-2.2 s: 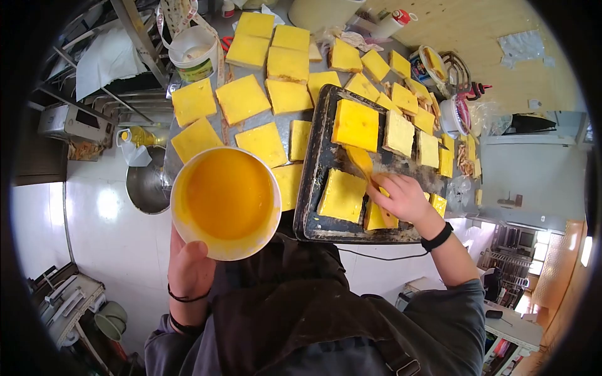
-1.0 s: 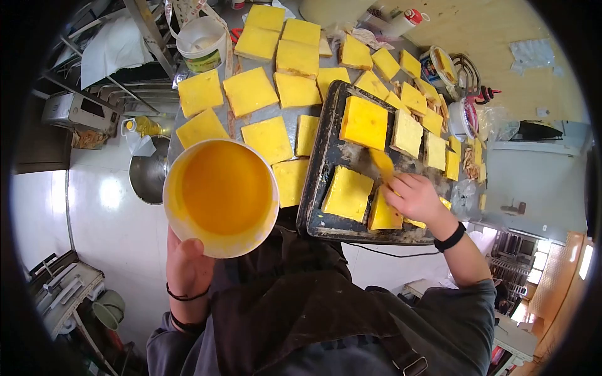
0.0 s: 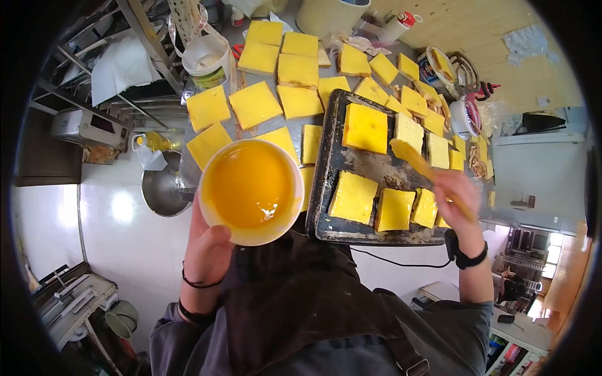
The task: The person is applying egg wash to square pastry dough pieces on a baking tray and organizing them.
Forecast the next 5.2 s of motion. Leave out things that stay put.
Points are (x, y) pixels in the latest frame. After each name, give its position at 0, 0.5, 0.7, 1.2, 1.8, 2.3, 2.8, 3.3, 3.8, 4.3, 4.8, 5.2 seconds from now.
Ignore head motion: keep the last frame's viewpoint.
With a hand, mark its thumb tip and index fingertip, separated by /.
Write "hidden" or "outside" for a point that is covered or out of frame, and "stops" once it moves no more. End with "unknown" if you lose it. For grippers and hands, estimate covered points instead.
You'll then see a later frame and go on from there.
white paper tub of egg wash: (251, 193) (331, 194) (348, 193) (373, 201) (358, 196) (346, 192) (344, 178) (339, 171) (335, 165) (319, 163) (311, 166) (371, 178)
wooden pastry brush: (431, 176) (387, 206) (442, 212) (475, 183) (429, 130) (428, 142) (430, 158) (443, 136) (430, 158) (406, 154) (485, 182) (421, 194)
left hand: (229, 230)/(223, 176) (308, 222)/(294, 159) (327, 219)/(313, 157) (364, 220)/(351, 174) unknown
right hand: (437, 188)/(438, 181) (370, 224)/(381, 197) (430, 227)/(441, 207) (492, 190)/(486, 188) (439, 122)/(429, 129) (435, 134)/(428, 140) (437, 151)/(429, 157) (452, 129)/(444, 133) (443, 150)/(435, 154) (406, 157)/(404, 159) (494, 191)/(491, 185) (415, 208)/(420, 187)

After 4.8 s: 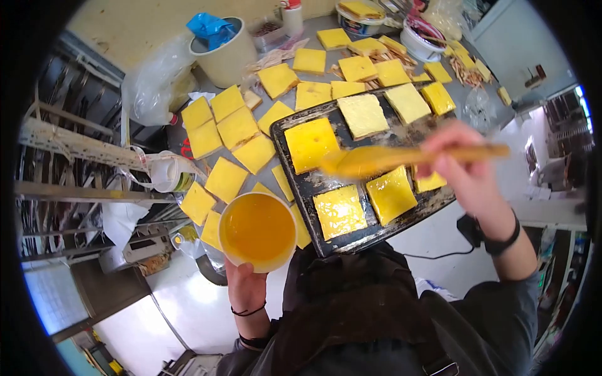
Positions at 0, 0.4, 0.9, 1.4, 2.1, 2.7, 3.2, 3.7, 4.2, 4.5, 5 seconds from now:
white paper tub of egg wash: (258, 232) (303, 218) (299, 212) (318, 250) (308, 253) (282, 242) (282, 242) (294, 230) (341, 206) (342, 203) (318, 219)
wooden pastry brush: (414, 156) (321, 232) (334, 192) (378, 74) (398, 77) (387, 150) (413, 102) (418, 89) (388, 198) (381, 196) (389, 94)
left hand: (249, 266)/(240, 232) (287, 253)/(267, 202) (287, 251)/(263, 204) (321, 286)/(291, 251) (312, 288)/(284, 254) (279, 278)/(258, 241) (279, 279)/(257, 243) (292, 268)/(258, 228) (339, 245)/(297, 202) (342, 239)/(299, 200) (318, 258)/(278, 221)
right hand: (434, 160)/(428, 151) (325, 245)/(312, 230) (362, 197)/(353, 178) (386, 64)/(381, 62) (400, 80)/(394, 72) (399, 158)/(389, 154) (419, 97)/(416, 93) (437, 80)/(432, 73) (391, 210)/(379, 193) (400, 207)/(394, 182) (403, 85)/(399, 82)

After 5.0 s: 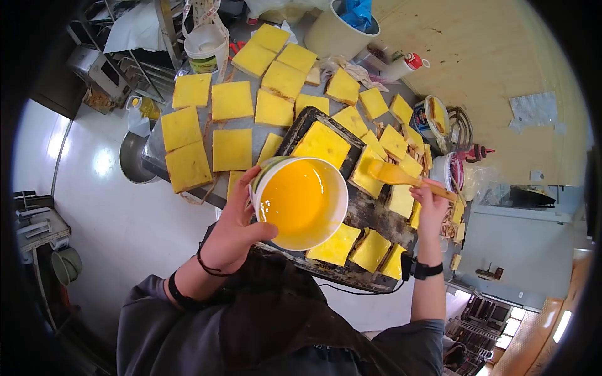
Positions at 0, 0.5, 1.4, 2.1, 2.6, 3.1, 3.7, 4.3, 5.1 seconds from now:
white paper tub of egg wash: (300, 203) (294, 199) (274, 197) (274, 203) (276, 204) (270, 199) (258, 202) (230, 199) (206, 194)
wooden pastry brush: (410, 180) (407, 174) (421, 165) (394, 179) (398, 185) (381, 210) (400, 149) (359, 129) (330, 133)
left hand: (274, 232)/(261, 172) (267, 228)/(252, 169) (246, 230)/(234, 168) (244, 237)/(232, 171) (245, 235)/(233, 170) (240, 232)/(229, 168) (229, 235)/(219, 174) (203, 233)/(195, 173) (181, 229)/(176, 171)
right hand: (425, 185)/(424, 181) (419, 177)/(420, 173) (431, 163)/(430, 161) (399, 193)/(396, 185) (405, 202)/(403, 193) (389, 227)/(387, 220) (413, 146)/(412, 144) (354, 120)/(366, 118) (338, 135)/(347, 133)

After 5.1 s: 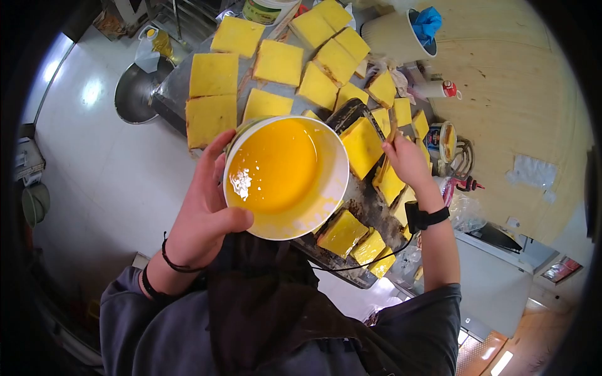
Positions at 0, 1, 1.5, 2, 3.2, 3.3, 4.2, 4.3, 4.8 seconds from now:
white paper tub of egg wash: (286, 178) (288, 171) (288, 165) (297, 170) (299, 182) (296, 181) (319, 197) (318, 200) (333, 226)
wooden pastry brush: (380, 136) (396, 134) (415, 160) (403, 194) (414, 170) (419, 168) (424, 212) (423, 212) (434, 227)
left hand: (251, 219)/(234, 133) (254, 212)/(236, 129) (257, 204)/(237, 126) (264, 209)/(245, 126) (269, 221)/(249, 136) (263, 221)/(245, 136) (304, 233)/(277, 154) (303, 237)/(277, 160) (321, 264)/(308, 205)
right hand: (388, 142)/(394, 142) (390, 128)/(400, 128) (422, 171)/(417, 160) (413, 209)/(407, 202) (423, 182)/(418, 176) (430, 175)/(427, 170) (429, 212)/(428, 210) (429, 212)/(427, 211) (440, 231)/(439, 228)

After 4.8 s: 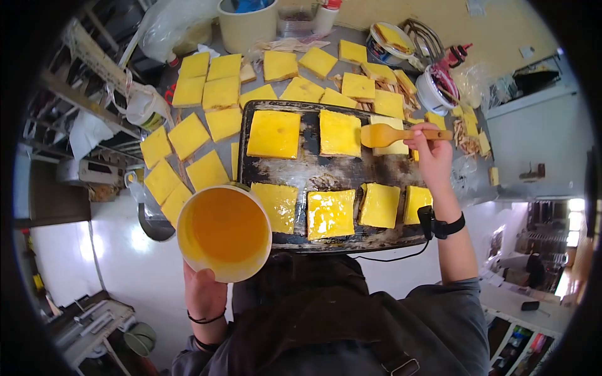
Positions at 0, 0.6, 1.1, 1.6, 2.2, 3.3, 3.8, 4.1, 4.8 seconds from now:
white paper tub of egg wash: (224, 233) (277, 231) (345, 220) (353, 233) (337, 227) (262, 228) (240, 230) (246, 231) hidden
wooden pastry brush: (404, 134) (422, 149) (390, 253) (436, 266) (427, 260) (373, 200) (368, 192) (365, 190) (370, 190)
left hand: (207, 270)/(199, 230) (266, 266)/(253, 223) (335, 258)/(318, 218) (346, 267)/(325, 218) (333, 261)/(307, 218) (245, 259)/(240, 218) (222, 262)/(221, 222) (228, 264)/(225, 222) unknown
right hand: (416, 131)/(413, 129) (429, 148)/(427, 146) (380, 270)/(395, 251) (422, 275)/(438, 260) (420, 276)/(428, 261) (371, 215)/(374, 206) (365, 210)/(365, 197) (367, 207)/(363, 195) (371, 208)/(368, 197)

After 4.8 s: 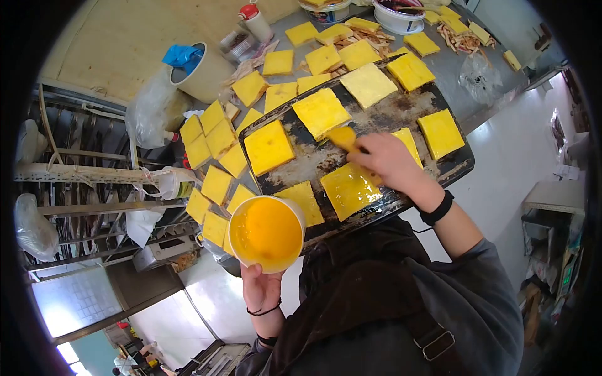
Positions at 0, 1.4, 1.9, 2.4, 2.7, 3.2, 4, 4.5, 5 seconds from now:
white paper tub of egg wash: hidden (279, 216) (274, 218) (272, 217) (274, 221) (272, 235) (249, 245) (241, 245) (261, 236)
wooden pastry brush: (356, 150) (345, 68) (364, 87) (354, 75) (343, 64) (304, 78) (327, 169) (320, 171) (371, 129)
right hand: (368, 166)/(356, 158) (340, 65)/(344, 69) (362, 86)/(365, 85) (351, 75)/(356, 77) (338, 64)/(342, 66) (306, 80)/(307, 80) (327, 165)/(326, 161) (340, 185)/(319, 179) (383, 143)/(370, 135)

